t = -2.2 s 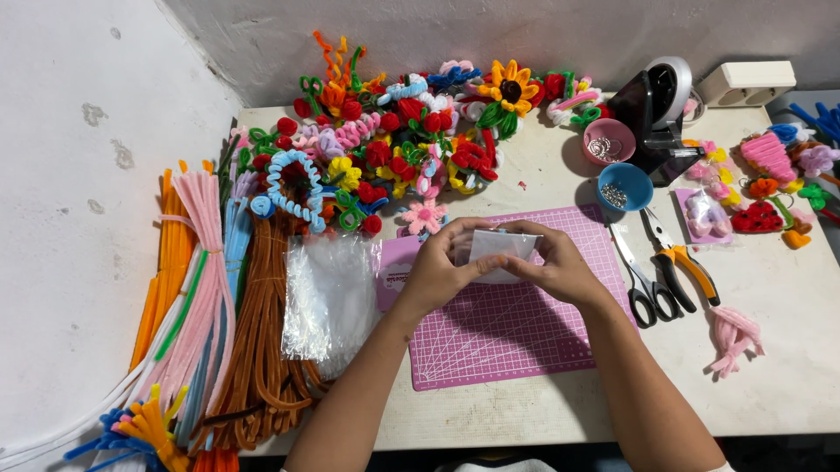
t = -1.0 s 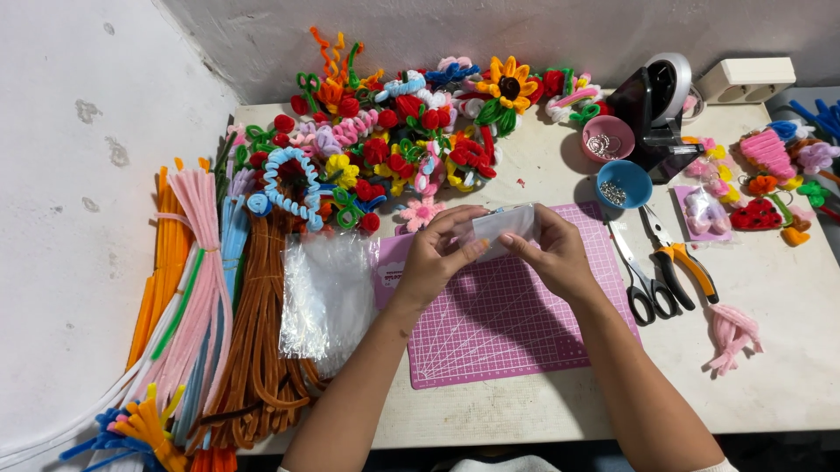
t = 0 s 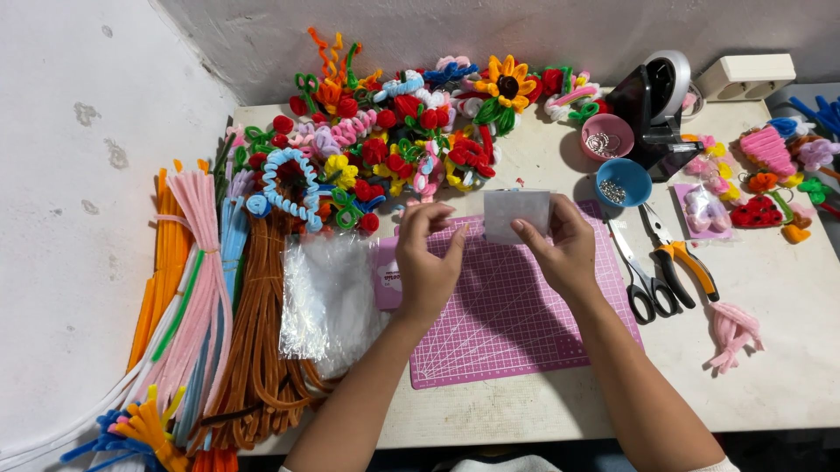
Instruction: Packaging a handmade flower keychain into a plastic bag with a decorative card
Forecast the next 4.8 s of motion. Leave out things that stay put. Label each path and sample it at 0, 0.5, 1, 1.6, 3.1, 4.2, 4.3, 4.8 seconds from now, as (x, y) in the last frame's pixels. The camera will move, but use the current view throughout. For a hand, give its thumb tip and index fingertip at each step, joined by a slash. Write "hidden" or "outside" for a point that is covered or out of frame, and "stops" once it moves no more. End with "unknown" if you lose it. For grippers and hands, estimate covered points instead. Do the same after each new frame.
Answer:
clear bag with blue flower keychain and card: (516, 216) (475, 215) (500, 240) (479, 263) (493, 262) (497, 258) (494, 261) (487, 267)
left hand: (467, 226)/(454, 210) (486, 239)/(472, 215) (481, 238)/(486, 214) (451, 252)/(464, 241) (481, 273)/(459, 253) (460, 254)/(442, 253) (466, 256)/(445, 250) (447, 255)/(435, 238)
right hand: (510, 222)/(525, 210) (492, 264)/(482, 214) (520, 222)/(517, 189) (507, 248)/(504, 242) (517, 255)/(513, 251) (530, 244)/(523, 237) (525, 248)/(518, 240) (517, 254)/(509, 247)

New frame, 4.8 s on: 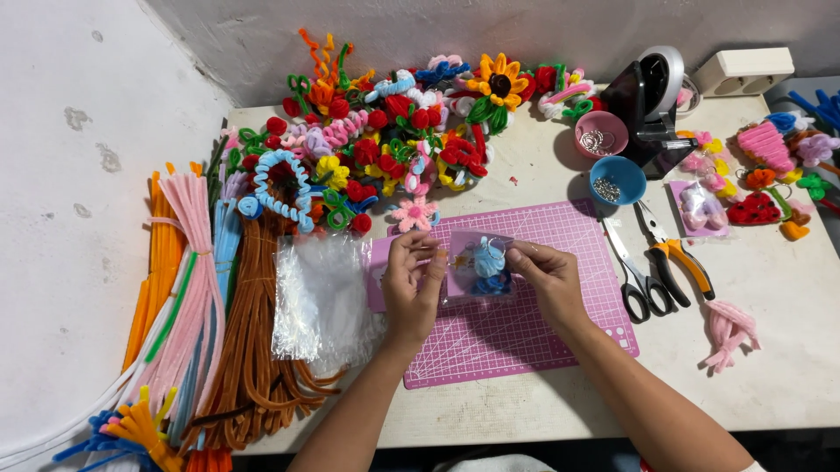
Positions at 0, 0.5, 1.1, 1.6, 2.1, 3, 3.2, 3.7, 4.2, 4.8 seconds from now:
clear bag with blue flower keychain and card: (480, 266) (468, 271) (453, 261) (454, 260) (470, 273) (489, 282) (487, 284) (497, 279) (491, 291) (491, 294)
left hand: (439, 254)/(428, 237) (472, 255)/(465, 267) (448, 246)/(446, 253) (446, 249)/(442, 252) (464, 258)/(457, 266) (459, 258)/(467, 264) (457, 265)/(461, 267) (463, 263)/(464, 259) (462, 258)/(462, 275) (457, 258)/(463, 262)
right hand: (512, 253)/(503, 245) (499, 256)/(488, 249) (483, 272)/(476, 271) (485, 270)/(484, 277) (506, 256)/(504, 238) (515, 247)/(503, 251) (514, 250)/(501, 252) (521, 240)/(505, 250) (510, 248)/(499, 268) (509, 250)/(511, 280)

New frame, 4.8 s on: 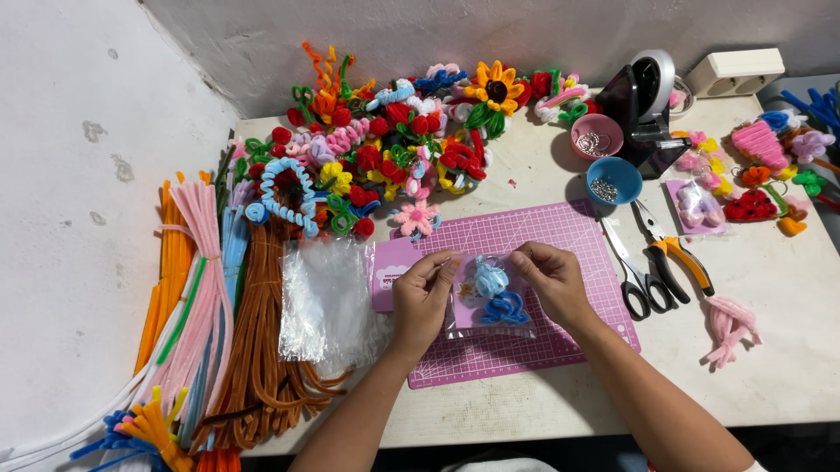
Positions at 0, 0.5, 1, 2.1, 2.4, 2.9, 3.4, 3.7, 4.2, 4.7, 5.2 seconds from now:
clear bag with blue flower keychain and card: (490, 294) (492, 300) (474, 276) (472, 268) (477, 264) (478, 262) (490, 249) (470, 241) (463, 247) (463, 251) (488, 267)
left hand: (455, 259)/(462, 263) (468, 265)/(470, 254) (448, 255)/(451, 247) (445, 262)/(438, 239) (421, 243)/(426, 234) (441, 252)/(442, 247) (471, 274)/(491, 264) (449, 271)/(470, 253) (444, 262)/(461, 266) (457, 268)/(462, 250) (484, 281)/(482, 261)
right hand: (506, 250)/(509, 280) (505, 253)/(503, 275) (482, 284)/(482, 259) (485, 275)/(483, 247) (489, 269)/(488, 245) (493, 266)/(493, 241) (483, 273)/(497, 241) (459, 306)/(467, 259) (460, 310)/(464, 266) (478, 291)/(477, 263) (522, 249)/(529, 216)

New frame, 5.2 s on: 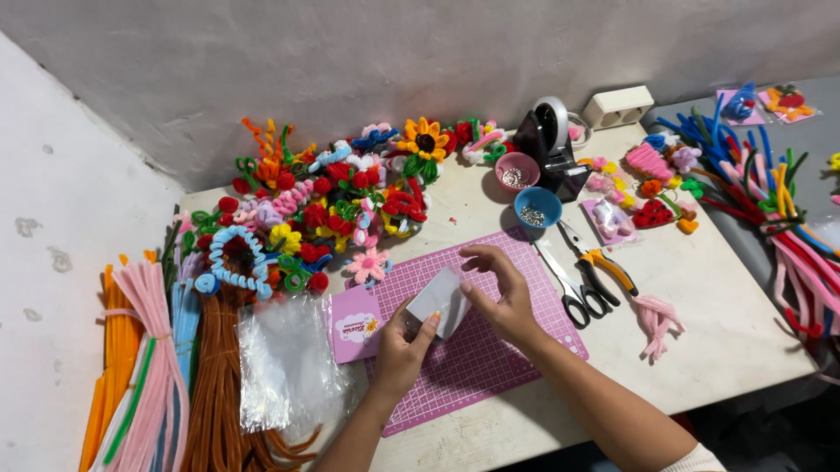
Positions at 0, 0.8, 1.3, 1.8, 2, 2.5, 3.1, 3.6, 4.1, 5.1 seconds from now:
left hand: (437, 317)/(434, 298) (416, 307)/(419, 295) (420, 308)/(425, 297) (423, 308)/(428, 297) (423, 309)/(428, 298) (425, 309)/(428, 298) stops
right hand: (464, 281)/(466, 251) (566, 155)/(562, 165) (569, 149)/(569, 151) (579, 166)/(585, 143) (582, 174)/(585, 154) (582, 177)/(580, 157) (577, 183)/(577, 168) (584, 188)/(573, 176) (585, 194)/(571, 171) (585, 195)/(566, 165)

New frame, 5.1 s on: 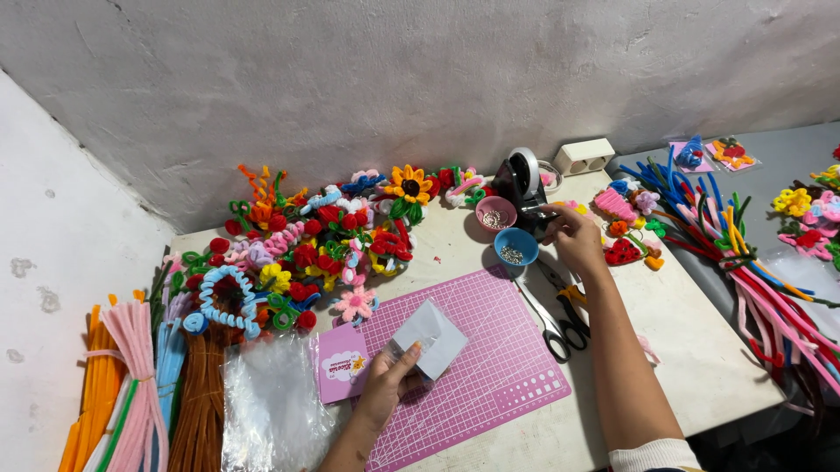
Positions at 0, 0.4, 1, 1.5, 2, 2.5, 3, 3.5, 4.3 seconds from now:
clear bag with blue flower keychain and card: (429, 338) (429, 339) (429, 339) (429, 340) (430, 340) (430, 340) (426, 337) (404, 328) (404, 327)
small piece of clear tape: hidden hidden (550, 214) (549, 213) (548, 214) (540, 232) (548, 215) hidden hidden
left hand: (417, 348)/(423, 337) (417, 349)/(424, 338) (416, 350)/(423, 339) (417, 350)/(422, 340) (416, 349)/(424, 339) (417, 349)/(423, 339) (413, 347)/(416, 339) (399, 341)/(394, 324) (403, 339)/(390, 318)
right hand: (560, 234)/(542, 207) (559, 227)/(566, 210) (551, 216)/(546, 220) (549, 218)/(547, 218) (549, 222)/(547, 221) (551, 226)/(545, 226) (559, 225)/(556, 220) (479, 280)/(481, 248) (429, 333)/(455, 270)

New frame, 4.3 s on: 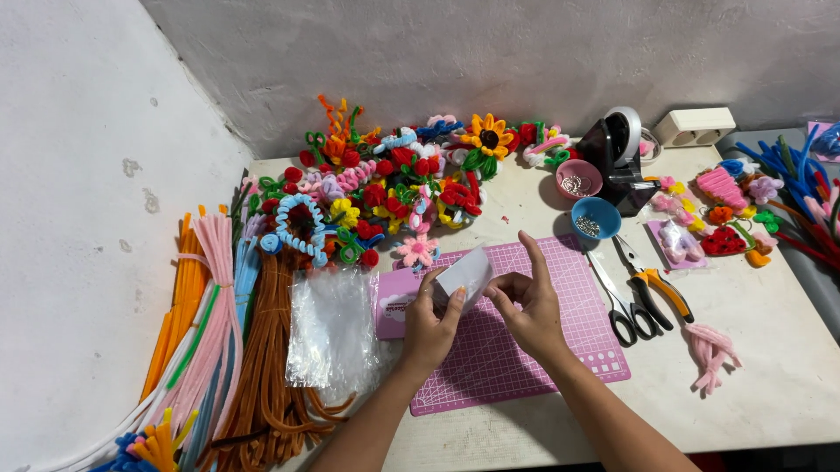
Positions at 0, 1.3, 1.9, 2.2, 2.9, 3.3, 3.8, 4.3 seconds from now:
left hand: (461, 291)/(449, 269) (473, 301)/(464, 274) (461, 291)/(452, 270) (454, 287)/(437, 263) (449, 301)/(444, 267) (437, 279)/(420, 250) (441, 280)/(431, 261) (434, 273)/(432, 259)
right hand: (488, 289)/(526, 230) (486, 285)/(517, 234) (486, 283)/(510, 238) (499, 279)/(492, 255) (470, 297)/(474, 258) (496, 279)/(490, 257) (489, 283)/(477, 268) (491, 279)/(478, 272)

